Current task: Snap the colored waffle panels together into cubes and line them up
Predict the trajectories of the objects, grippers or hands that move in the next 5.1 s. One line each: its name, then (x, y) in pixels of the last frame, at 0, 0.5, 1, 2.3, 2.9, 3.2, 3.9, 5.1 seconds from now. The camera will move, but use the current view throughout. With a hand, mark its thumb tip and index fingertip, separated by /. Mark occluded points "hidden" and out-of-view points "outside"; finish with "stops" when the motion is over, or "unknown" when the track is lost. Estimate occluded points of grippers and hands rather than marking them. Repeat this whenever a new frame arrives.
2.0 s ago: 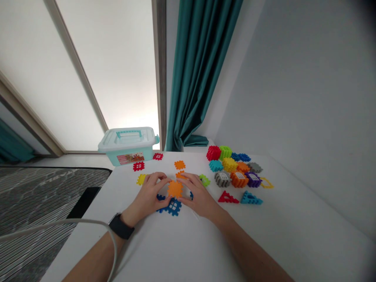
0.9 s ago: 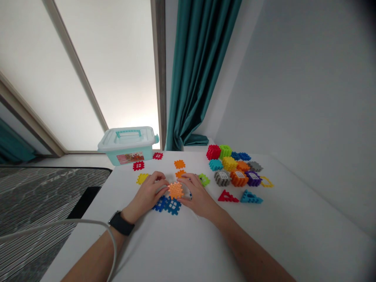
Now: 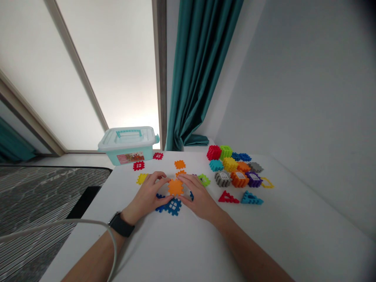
solid orange waffle panel: (176, 188) (175, 187) (175, 183) (176, 195) (177, 188) (175, 186) (178, 186) (229, 181)
left hand: (170, 195)/(172, 182) (170, 194)/(172, 179) (171, 192)/(171, 178) (170, 185)/(169, 194) (171, 186)/(171, 191) (172, 193)/(172, 185) (174, 195)/(173, 181) (227, 192)/(223, 177)
right hand: (180, 196)/(176, 179) (181, 196)/(176, 182) (185, 191)/(178, 190) (183, 189)/(183, 193) (184, 189)/(181, 189) (184, 189)/(181, 187) (180, 195)/(179, 176) (234, 191)/(231, 182)

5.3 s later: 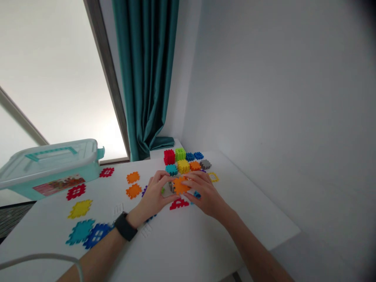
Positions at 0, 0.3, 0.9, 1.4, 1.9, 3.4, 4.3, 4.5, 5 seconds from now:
solid orange waffle panel: (182, 185) (189, 173) (196, 163) (195, 164) (195, 164) hidden (193, 165) stops
left hand: (179, 196)/(175, 182) (183, 182)/(181, 171) (183, 179)/(184, 174) (182, 177)/(185, 174) (182, 178)/(184, 174) (176, 179)/(179, 175) (108, 205)/(114, 204) (92, 207)/(98, 205) (74, 206)/(80, 196)
right hand: (185, 193)/(181, 185) (194, 179)/(190, 172) (201, 167)/(199, 163) (201, 167)/(198, 163) (200, 169)/(197, 163) (196, 170)/(190, 169) (141, 199)/(136, 198) (135, 208)/(130, 209) (115, 202)/(110, 199)

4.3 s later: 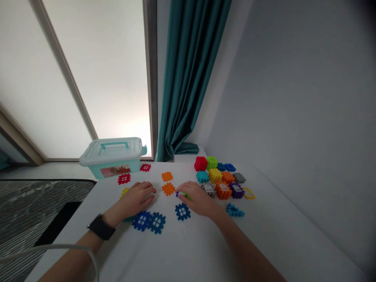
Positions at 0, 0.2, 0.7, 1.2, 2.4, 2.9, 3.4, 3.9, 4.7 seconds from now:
red window waffle panel: (145, 168) (145, 168) (145, 168) (144, 167) (152, 195) (151, 197) (155, 197) stops
left hand: (152, 196)/(154, 196) (140, 194)/(142, 194) (124, 190)/(127, 183) (124, 191)/(127, 183) (146, 205)/(151, 192) (147, 204)/(150, 192) (146, 206)/(147, 203) (150, 210)/(152, 195) (148, 208)/(148, 196)
right hand: (179, 197)/(175, 196) (174, 205)/(168, 205) (154, 195)/(149, 192) (144, 178)/(141, 173) (161, 208)/(151, 204) (159, 210)/(150, 207) (157, 208)/(158, 189) (157, 208)/(157, 192) (159, 208)/(157, 192)

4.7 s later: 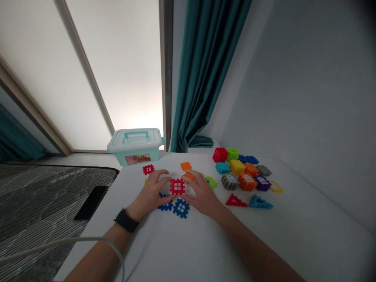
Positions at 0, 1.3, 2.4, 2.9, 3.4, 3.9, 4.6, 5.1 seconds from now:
left hand: (173, 194)/(173, 182) (173, 197)/(175, 183) (169, 191)/(175, 188) (174, 198)/(175, 182) (174, 195)/(176, 182) (175, 193)/(175, 187) (175, 187)/(172, 195) (175, 188)/(175, 189)
right hand: (183, 194)/(181, 179) (183, 198)/(180, 183) (183, 201)/(179, 184) (182, 196)/(182, 179) (184, 193)/(182, 179) (188, 190)/(184, 189) (186, 186)/(188, 189) (189, 186)/(186, 187)

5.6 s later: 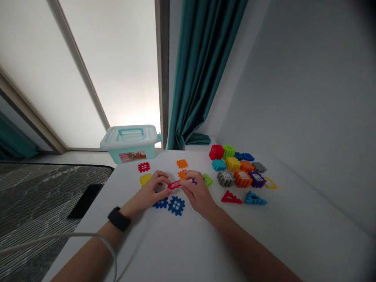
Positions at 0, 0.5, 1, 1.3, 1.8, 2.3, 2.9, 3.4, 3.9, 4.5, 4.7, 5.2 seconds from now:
red window waffle panel: (175, 185) (174, 184) (175, 185) (177, 180) (193, 174) (213, 169) (219, 151) (219, 144) (219, 143) (218, 146) stops
left hand: (171, 190)/(171, 186) (170, 192)/(170, 180) (170, 193)/(172, 179) (173, 189)/(173, 177) (190, 181)/(190, 168) (209, 177)/(208, 165) (214, 157)/(212, 148) (215, 151)/(214, 143) (216, 149)/(215, 143) (216, 150)/(214, 144) stops
right hand: (183, 187)/(177, 185) (177, 193)/(178, 176) (177, 192)/(177, 176) (179, 188)/(179, 171) (194, 181)/(194, 167) (217, 175)/(214, 167) (221, 157)/(220, 150) (223, 151)/(221, 146) (225, 149)/(221, 145) (225, 149)/(221, 146) (226, 149)/(221, 145) (225, 150)/(221, 149)

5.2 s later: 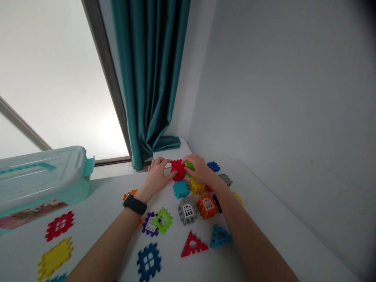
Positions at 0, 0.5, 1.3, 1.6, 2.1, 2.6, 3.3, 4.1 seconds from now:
solid orange waffle panel: (139, 223) (139, 223) (139, 223) (139, 223) (133, 221) (120, 229) (126, 233) (123, 233)
left hand: (176, 171)/(173, 163) (175, 172)/(172, 161) (160, 192)/(160, 185) (135, 210)/(138, 204) (126, 237)/(125, 228) (105, 251)/(106, 245) (107, 260)/(114, 242) (110, 256)/(112, 234)
right hand: (186, 168)/(182, 166) (187, 169)/(183, 166) (173, 181)/(170, 180) (163, 196)/(158, 193) (141, 229)/(134, 225) (127, 254)/(116, 229) (132, 241)/(126, 226) (127, 252)/(120, 252)

